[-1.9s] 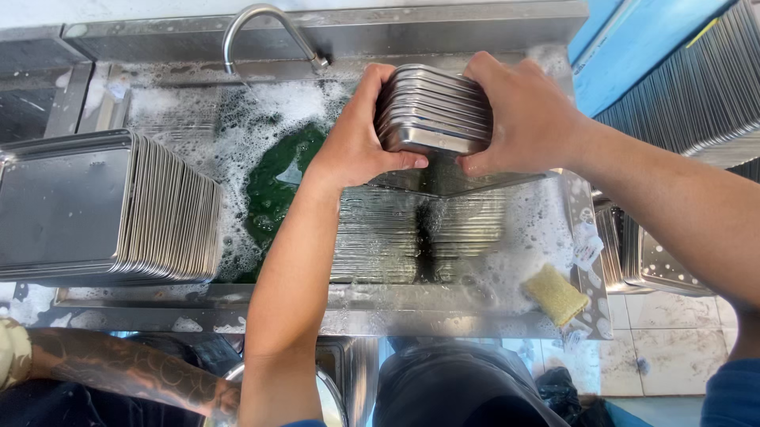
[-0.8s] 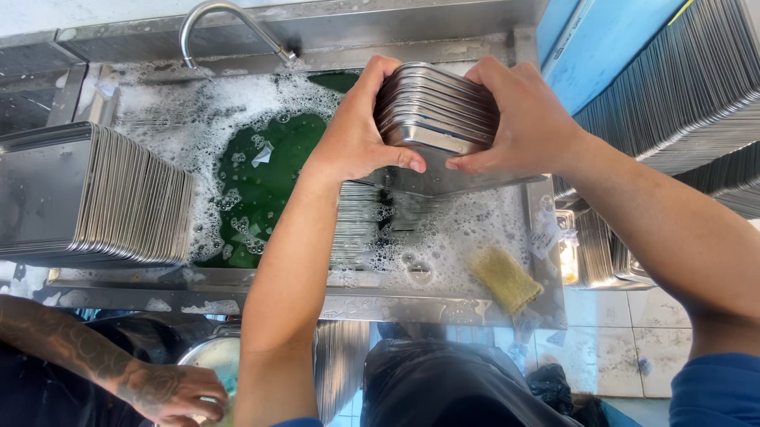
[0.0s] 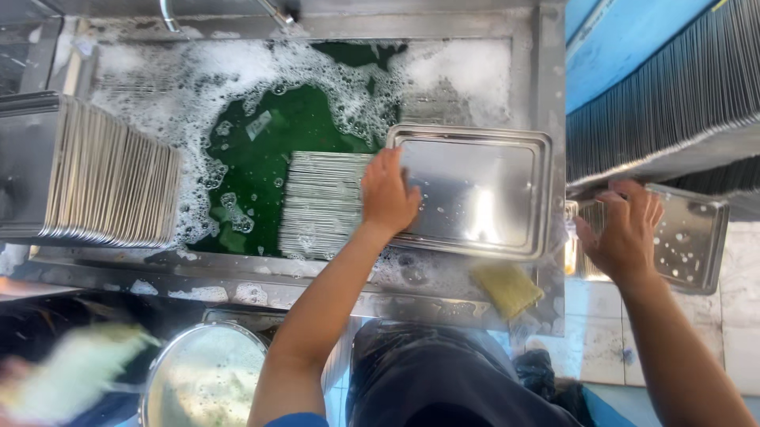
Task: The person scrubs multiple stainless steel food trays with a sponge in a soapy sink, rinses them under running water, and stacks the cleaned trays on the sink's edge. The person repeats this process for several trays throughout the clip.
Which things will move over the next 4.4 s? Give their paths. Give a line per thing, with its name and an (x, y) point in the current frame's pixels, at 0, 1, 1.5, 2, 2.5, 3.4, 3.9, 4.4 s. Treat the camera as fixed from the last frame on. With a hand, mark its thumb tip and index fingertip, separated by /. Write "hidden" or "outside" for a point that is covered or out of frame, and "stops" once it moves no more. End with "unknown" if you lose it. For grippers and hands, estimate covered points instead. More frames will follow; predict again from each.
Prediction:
yellow sponge: (506, 288) (541, 140) (533, 139) (576, 140) stops
stack of steel trays: (468, 192) (470, 214) (480, 221) (497, 208) stops
stack of steel trays: hidden hidden hidden hidden hidden (332, 145) (336, 151) (339, 124)
left hand: (416, 191)/(402, 153) (393, 251)/(373, 211) (409, 258)/(384, 216) (348, 196)/(331, 168) (349, 195)/(333, 166) (353, 201)/(334, 167) (363, 206)/(342, 177) (332, 168)/(299, 167)
right hand: (575, 220)/(596, 205) (564, 171)/(563, 171) (508, 140)/(518, 132) (359, 174)/(335, 144) (358, 170)/(333, 135) (361, 172)/(337, 120) (357, 170)/(346, 134) (341, 134)/(331, 65)

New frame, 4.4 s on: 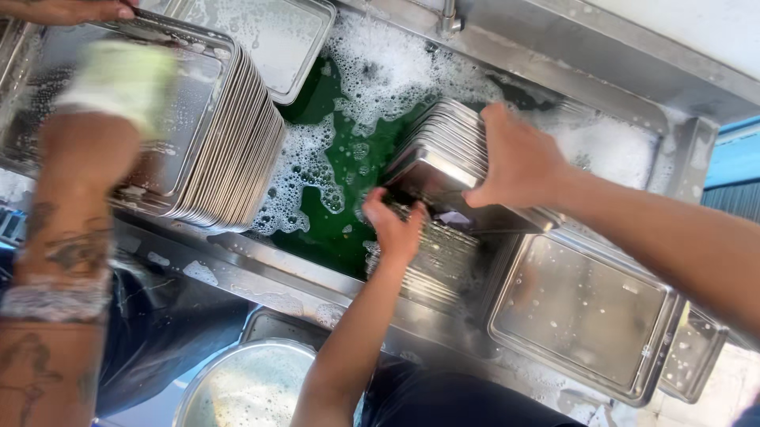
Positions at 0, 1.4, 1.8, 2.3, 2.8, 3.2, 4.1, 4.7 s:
yellow sponge: (686, 272) (686, 272) (686, 272) (686, 272) (686, 272) (686, 272) (604, 290) (625, 300)
stack of steel trays: (457, 172) (464, 209) (469, 210) (475, 220) (492, 226) (499, 296) (503, 294) (489, 291)
left hand: (422, 203)/(384, 185) (306, 168)/(363, 145) (316, 169)/(359, 144) (322, 163)/(362, 143) (324, 171)/(366, 150) (380, 268)/(387, 230) (393, 300)/(402, 245) (384, 303)/(382, 239)
right hand: (469, 197)/(487, 120) (516, 227)/(565, 149) (529, 223)/(573, 145) (540, 227)/(578, 152) (552, 272)/(601, 192) (600, 363)/(628, 336) (581, 302)/(603, 285) (598, 317)/(634, 300)

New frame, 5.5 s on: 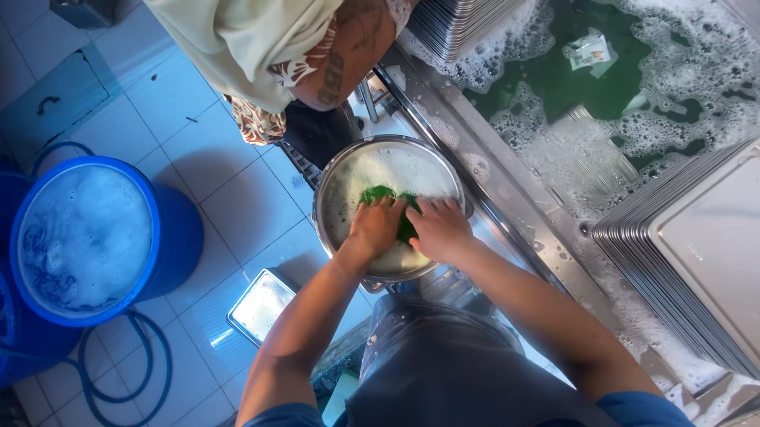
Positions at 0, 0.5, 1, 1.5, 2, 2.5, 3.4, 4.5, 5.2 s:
yellow sponge: (547, 253) (411, 209) (687, 283) (674, 325) outside outside outside (660, 323) outside
steel tray: hidden hidden (628, 247) (681, 284) (692, 288) (687, 280) (681, 285) (707, 299) outside
left hand: (396, 222)/(401, 203) (403, 204)/(409, 181) (626, 178)/(633, 122) (696, 200)/(727, 180) (716, 199)/(752, 180) (711, 199)/(745, 178) (714, 195)/(746, 175) (720, 198)/(738, 176) (625, 290)/(668, 295)
right hand: (412, 242)/(409, 208) (412, 241)/(434, 182) (639, 298)/(698, 272) (629, 353)/(657, 319) (731, 375)/outside (732, 348)/outside (746, 348)/outside (611, 343)/(645, 315) outside

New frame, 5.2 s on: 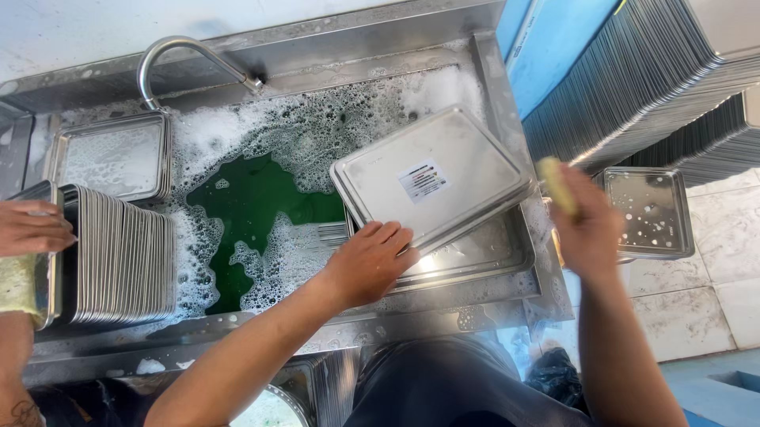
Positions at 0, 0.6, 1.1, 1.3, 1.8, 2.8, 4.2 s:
yellow sponge: (557, 187) (476, 197) (474, 196) (449, 199) (391, 164) (441, 168) (482, 217)
steel tray: (430, 184) (425, 190) (422, 191) (419, 189) (439, 195) (397, 127) (397, 127)
steel tray: hidden hidden hidden hidden hidden (428, 221) (444, 220)
white paper label: (422, 180) (443, 196) hidden hidden hidden hidden hidden
left hand: (398, 273)/(412, 250) (436, 210)/(434, 205) (475, 307)/(476, 310) (432, 222)/(436, 217) (380, 125)/(375, 149) (397, 163)/(393, 165) (446, 250)/(440, 203)
right hand: (556, 201)/(565, 167) (481, 213)/(479, 186) (483, 213)/(479, 190) (453, 218)/(446, 188) (400, 193)/(400, 148) (409, 219)/(428, 166) (493, 240)/(485, 213)

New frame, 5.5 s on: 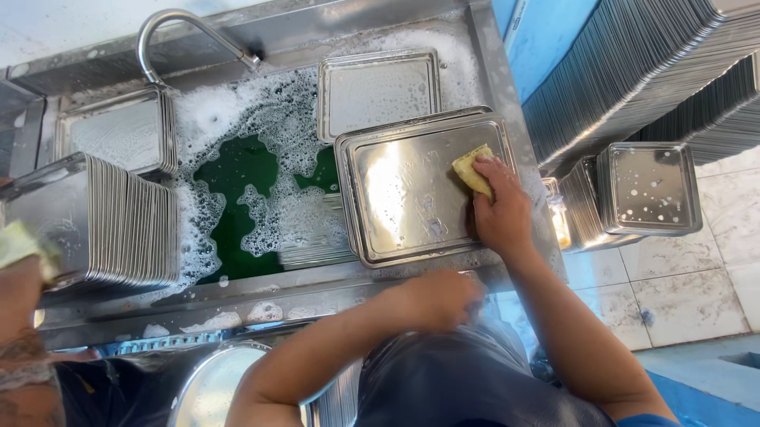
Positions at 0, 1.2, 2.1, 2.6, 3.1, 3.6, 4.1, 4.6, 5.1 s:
yellow sponge: (475, 170) (466, 165) (465, 112) (423, 183) (427, 193) (404, 182) (472, 207) (499, 164) (603, 78)
steel tray: (430, 190) (430, 180) (429, 190) outside (358, 97) (402, 87) stops
steel tray: hidden hidden hidden (417, 170) (417, 170) (425, 157) (426, 176) (431, 196) (437, 158)
left hand: (465, 310)/(476, 302) (428, 214)/(429, 213) (410, 123)/(399, 140) (363, 56)/(337, 34) (331, 119)/(303, 116) (404, 138)/(393, 130) (358, 158)/(346, 140) (358, 218)/(339, 205) (342, 176)/(347, 149)
right hand: (484, 193)/(477, 167) (474, 194)/(466, 160) (423, 159)/(441, 102) (437, 220)/(418, 191) (437, 228)/(424, 198) (387, 235)/(389, 176) (462, 240)/(459, 219) (504, 184)/(509, 157) (604, 91)/(602, 46)

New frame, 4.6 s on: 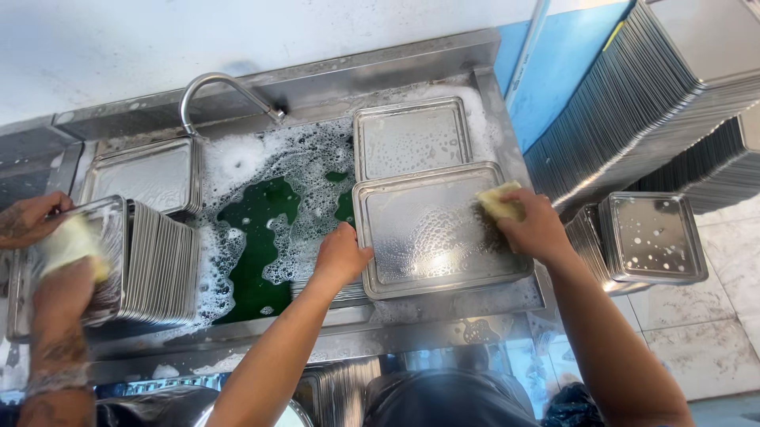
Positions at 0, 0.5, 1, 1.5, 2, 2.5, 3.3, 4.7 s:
yellow sponge: (500, 203) (588, 129) (472, 205) (451, 218) (371, 219) (411, 227) (488, 215) (594, 238)
steel tray: (439, 230) (448, 195) (423, 233) (425, 219) (439, 219) (440, 221) (444, 100) (426, 131)
steel tray: hidden (463, 245) (463, 245) (463, 245) (463, 245) (463, 245) (463, 245) (461, 186)
white paper label: hidden (416, 151) (416, 151) (400, 146) (384, 142) (685, 212) (685, 212) hidden
left hand: (368, 252)/(350, 239) (357, 212)/(362, 188) (440, 244)/(429, 203) (398, 162)/(395, 161) (383, 155)/(376, 157) (424, 189)/(404, 166) (423, 160)/(428, 138) (437, 221)/(444, 201)
right hand: (505, 220)/(509, 196) (589, 139)/(584, 103) (484, 222)/(486, 200) (469, 242)/(459, 220) (376, 243)/(363, 220) (426, 250)/(418, 219) (462, 260)/(462, 212) (598, 254)/(590, 227)

